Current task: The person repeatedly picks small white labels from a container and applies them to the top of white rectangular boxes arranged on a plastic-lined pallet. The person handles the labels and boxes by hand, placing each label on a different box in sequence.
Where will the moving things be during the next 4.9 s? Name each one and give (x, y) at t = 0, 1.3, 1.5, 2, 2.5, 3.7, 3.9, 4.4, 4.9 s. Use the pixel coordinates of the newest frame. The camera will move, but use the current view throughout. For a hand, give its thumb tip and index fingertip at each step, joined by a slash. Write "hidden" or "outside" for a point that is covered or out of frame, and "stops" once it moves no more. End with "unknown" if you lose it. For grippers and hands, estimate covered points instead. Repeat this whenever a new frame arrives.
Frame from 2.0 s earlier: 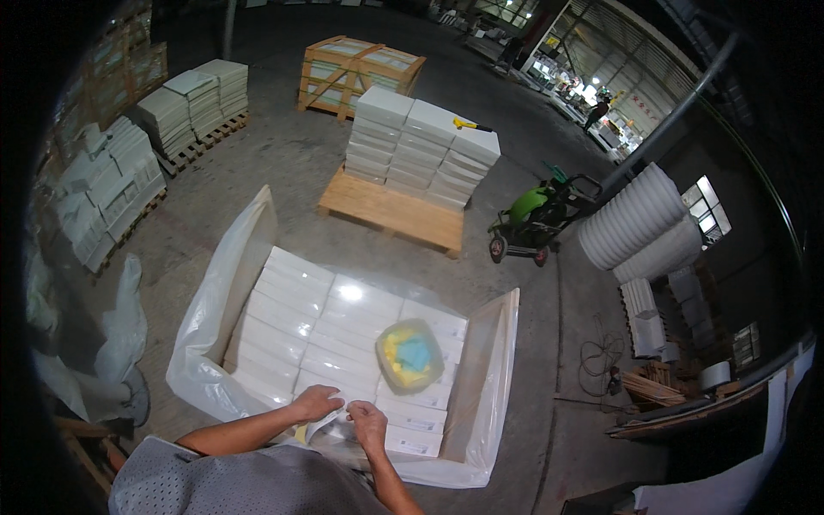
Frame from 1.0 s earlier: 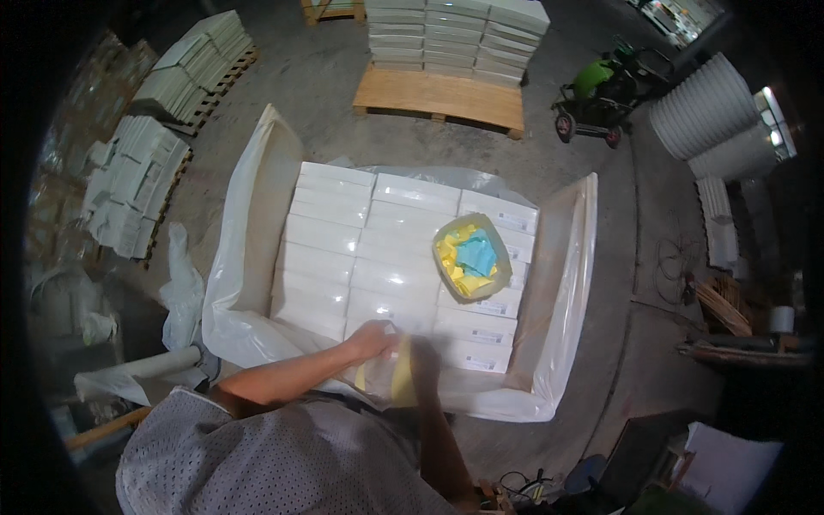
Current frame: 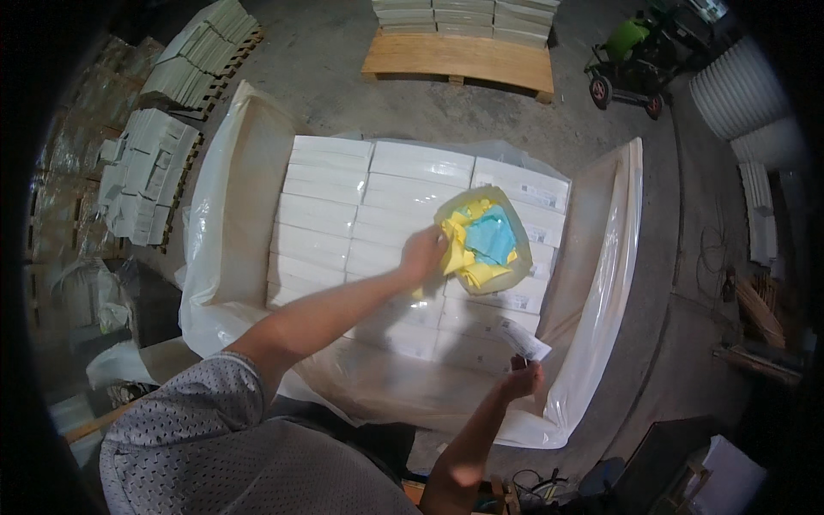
white printed label: (524, 340) (407, 310) (412, 303) (414, 280) (415, 281) (398, 281) stops
white printed label: (418, 288) (359, 346) (366, 323) (366, 304) (367, 286) (364, 322) (350, 340) (327, 361) (320, 358)
left hand: (446, 239)/(441, 239) (391, 312)/(388, 313) (394, 293)/(393, 290) (401, 269)/(398, 270) (398, 272)/(394, 274) (375, 300)/(381, 315) (362, 306)/(374, 330) (341, 332)/(350, 339) (331, 333)/(339, 337)
right hand: (534, 362)/(529, 357) (445, 317)/(445, 318) (443, 308)/(445, 308) (442, 295)/(440, 300) (445, 296)/(449, 302) (382, 317)/(381, 318) (367, 329)/(369, 328) (356, 339)/(347, 338) (348, 339)/(343, 338)

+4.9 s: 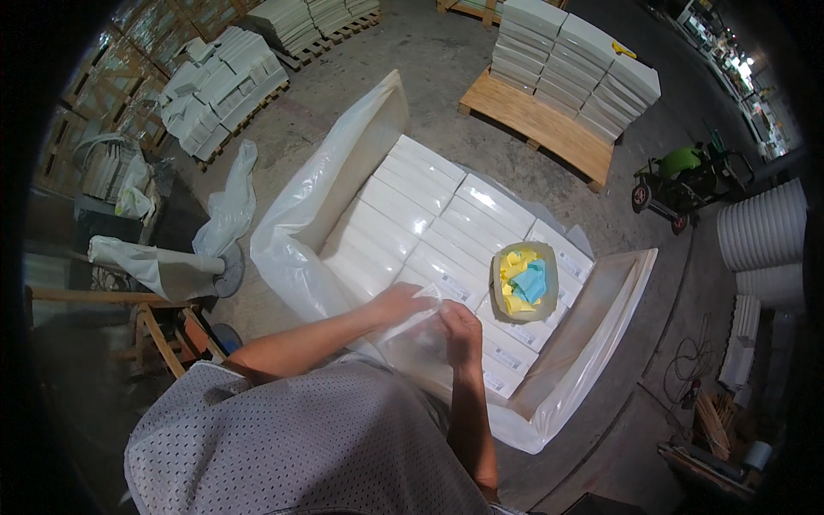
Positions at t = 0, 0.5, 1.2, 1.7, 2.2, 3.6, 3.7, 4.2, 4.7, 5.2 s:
white printed label: (412, 317) (411, 317) (422, 319) (414, 319) (426, 322) (490, 354) (488, 352) (457, 339) (463, 310) (454, 288)
left hand: (433, 300)/(430, 307) (431, 300)/(426, 304) (431, 309)/(424, 317) (430, 302)/(427, 307) (437, 306)/(432, 308) (511, 267)/(506, 270) (516, 267)/(510, 269) (513, 298)/(513, 295) (472, 297)/(462, 297) (437, 279)/(435, 284)
right hand: (447, 308)/(437, 307) (444, 309)/(438, 307) (438, 314)/(439, 315) (446, 316)/(445, 312) (451, 312)/(450, 310) (510, 372)/(506, 370) (505, 370)/(501, 367) (477, 351)/(471, 351) (474, 324)/(472, 325) (473, 299)/(472, 299)

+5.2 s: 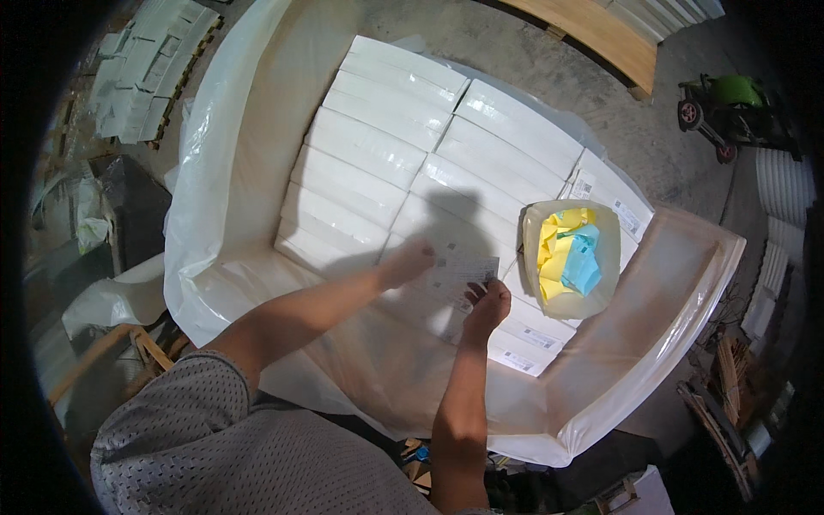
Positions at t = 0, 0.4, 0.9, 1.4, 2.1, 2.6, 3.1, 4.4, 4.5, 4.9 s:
white printed label: (466, 268) (466, 273) (508, 227) (497, 233) (498, 227) (493, 220) (489, 218) stops
left hand: (439, 260)/(437, 262) (449, 257)/(442, 256) (481, 211)/(478, 210) (477, 213)/(472, 211) (473, 203)/(469, 202) (464, 203)/(461, 199) (459, 208)/(447, 206) (497, 248)/(509, 229) (497, 251)/(510, 232) (466, 265)/(476, 245)
right hand: (494, 281)/(492, 279) (482, 286)/(482, 287) (531, 243)/(533, 240) (512, 251)/(509, 256) (513, 246)/(515, 252) (482, 200)/(474, 200) (518, 230)/(517, 227) (520, 250)/(517, 250) (514, 261)/(510, 260) (580, 289)/(558, 278)

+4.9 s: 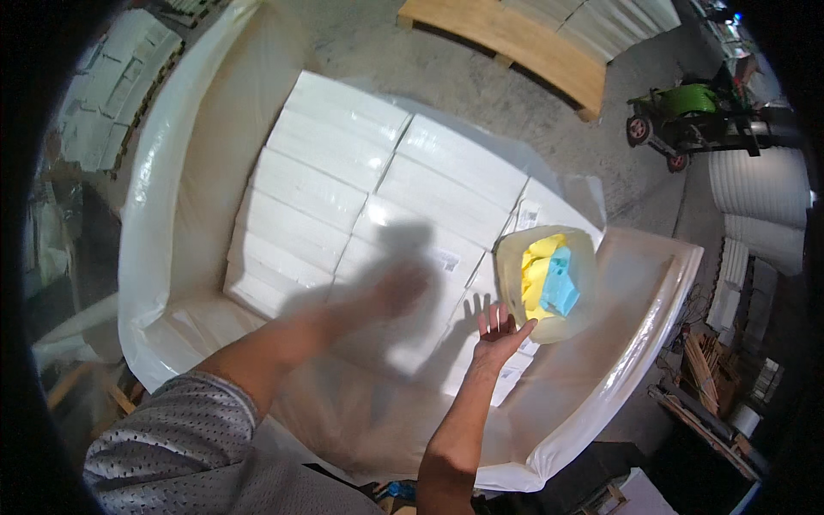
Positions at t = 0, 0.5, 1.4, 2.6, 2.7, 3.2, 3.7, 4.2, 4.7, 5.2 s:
translucent plastic container of yellow and blue paper: (546, 282) (495, 298) (443, 330) stops
stack of white printed labels: (528, 216) (528, 216) (528, 216) (518, 234) (518, 240) (344, 409) (334, 459) (322, 467) (317, 471) (316, 472)
left hand: (414, 304)/(422, 283) (341, 341)/(340, 326) (344, 354)/(336, 347) (330, 343)/(332, 347) (332, 338)/(335, 343) (374, 337)/(387, 340) (374, 435)/(377, 450) (350, 434)/(363, 464) (355, 432)/(378, 462) (364, 428)/(382, 451)
right hand: (532, 320)/(509, 310) (478, 326)/(474, 313) (455, 337)/(454, 333) (501, 252)/(522, 253) (503, 254)/(522, 256) (347, 398)/(394, 362) (385, 437)/(409, 423) (362, 460)/(370, 435) (373, 461)/(380, 437) (389, 459)/(390, 438)

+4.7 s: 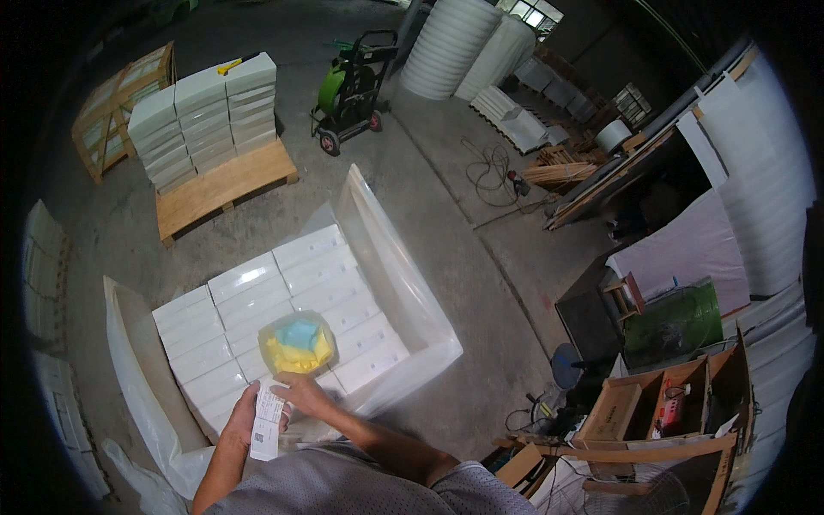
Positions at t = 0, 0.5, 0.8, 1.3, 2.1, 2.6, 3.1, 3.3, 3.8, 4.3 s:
stack of white printed labels: (266, 421) (263, 418) (263, 417) (250, 419) (257, 435) (252, 441) hidden hidden hidden hidden
white printed label: hidden hidden hidden (275, 379) (268, 399) (264, 407) (259, 407) (258, 407) (259, 409) (265, 409)
left hand: (253, 380)/(282, 392) (257, 377)/(282, 388) (258, 378)/(282, 386) (250, 367)/(265, 374) (265, 378)/(266, 379) (262, 380)/(267, 378) (261, 382)/(264, 382) (260, 381)/(264, 383) stops
right hand: (275, 389)/(274, 382) (275, 379)/(273, 375) (288, 363)/(288, 353) (284, 348)/(282, 353) (277, 372)/(277, 374) (274, 370)/(274, 381) (272, 374)/(273, 381) (270, 374)/(271, 381) (272, 382)/(275, 386) (274, 382)/(277, 384)

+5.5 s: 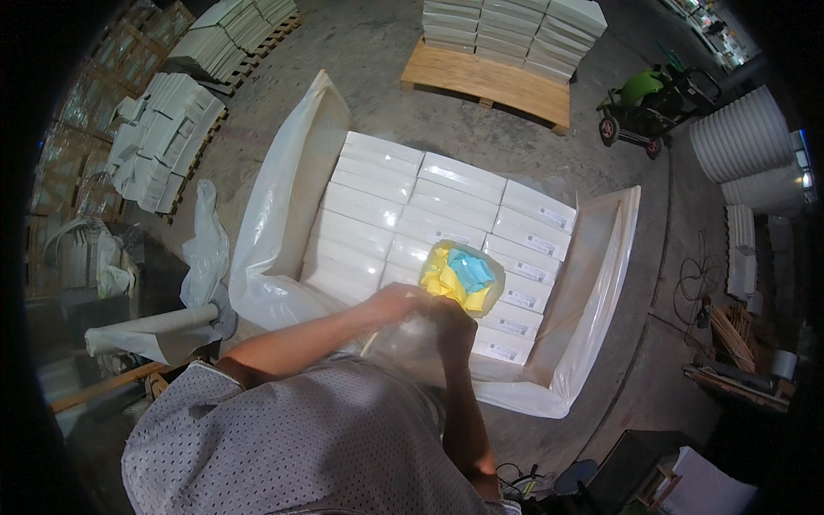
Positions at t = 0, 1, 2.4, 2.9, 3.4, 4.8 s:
stack of white printed labels: (368, 344) (402, 313) (421, 283) (413, 256) hidden (393, 232)
white printed label: (412, 324) (558, 312) (453, 265) (476, 234) (469, 229) (471, 229)
left hand: (427, 302)/(431, 305) (441, 277)/(434, 278) (450, 255)/(460, 255) (451, 232)/(447, 238) (454, 220)/(448, 223) (423, 206)/(421, 211)
right hand: (436, 305)/(434, 305) (538, 320)/(533, 319) (470, 273)/(461, 274) (498, 241)/(497, 243) (488, 238)/(487, 239) (439, 216)/(437, 220)

